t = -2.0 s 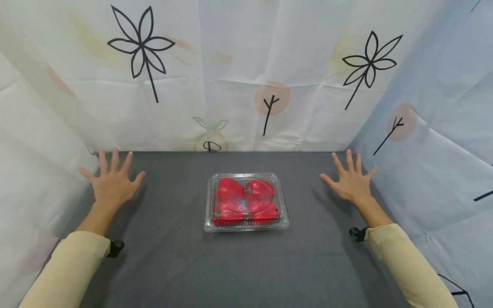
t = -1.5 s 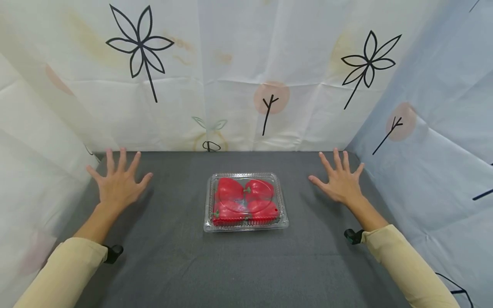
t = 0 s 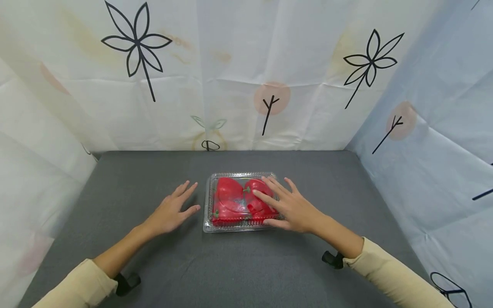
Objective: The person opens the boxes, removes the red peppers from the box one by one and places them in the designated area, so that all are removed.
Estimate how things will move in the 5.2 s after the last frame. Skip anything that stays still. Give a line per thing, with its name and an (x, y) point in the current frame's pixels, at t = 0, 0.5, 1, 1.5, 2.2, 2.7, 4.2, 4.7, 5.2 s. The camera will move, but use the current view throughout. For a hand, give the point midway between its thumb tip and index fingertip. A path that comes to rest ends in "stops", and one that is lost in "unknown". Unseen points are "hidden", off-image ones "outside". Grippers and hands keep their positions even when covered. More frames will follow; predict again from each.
left hand: (195, 196) (203, 212) stops
right hand: (259, 210) (245, 229) (235, 238) (228, 235) (222, 234) (219, 233) (218, 230) stops

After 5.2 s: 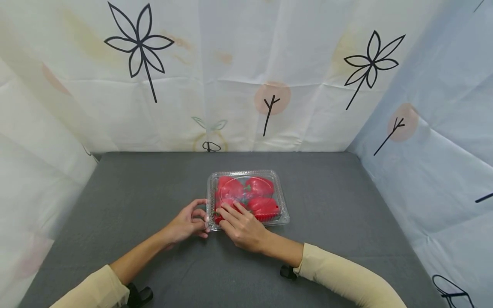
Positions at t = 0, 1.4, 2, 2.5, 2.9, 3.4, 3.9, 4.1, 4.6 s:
right hand: (220, 229) (221, 227) (221, 226) (221, 226) (228, 219) (254, 203) (266, 200) stops

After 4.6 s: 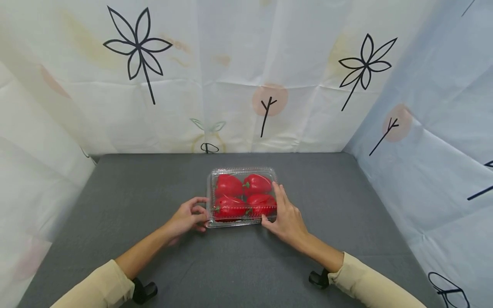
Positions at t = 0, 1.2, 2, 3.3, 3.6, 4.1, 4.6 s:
left hand: (208, 209) (208, 208) (205, 209) (203, 218) (203, 221) stops
right hand: (268, 200) (272, 200) (276, 201) (280, 166) (280, 156) (278, 153) (273, 155)

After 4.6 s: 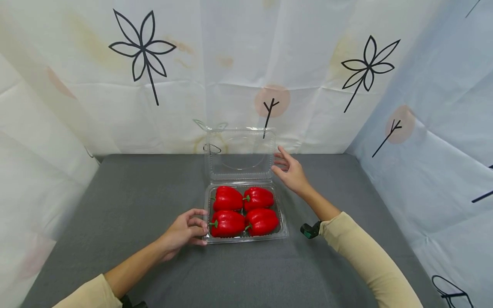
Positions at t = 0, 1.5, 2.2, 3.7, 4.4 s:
right hand: (275, 156) (271, 175) (266, 201) (259, 231) (259, 229)

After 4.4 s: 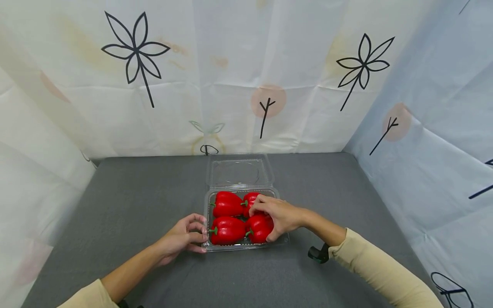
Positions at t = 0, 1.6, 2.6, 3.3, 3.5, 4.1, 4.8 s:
red bell pepper: (261, 228) (266, 211) (300, 173) (321, 171) (322, 173) (320, 176) (320, 177)
right hand: (257, 230) (266, 210) (302, 166) (325, 164) (326, 166) (324, 169) (301, 166)

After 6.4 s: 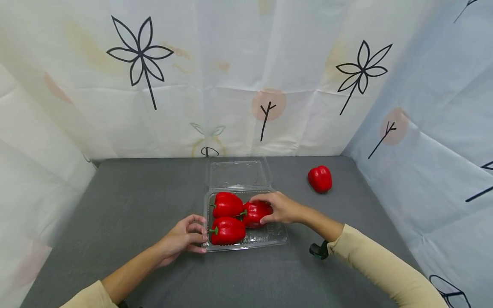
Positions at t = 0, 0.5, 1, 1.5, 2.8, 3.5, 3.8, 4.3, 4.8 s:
red bell pepper: (257, 213) (259, 213) (266, 201) (278, 187) (292, 184) stops
right hand: (253, 214) (256, 214) (263, 203) (276, 188) (291, 182) (287, 181) (275, 184) (249, 211) (234, 229)

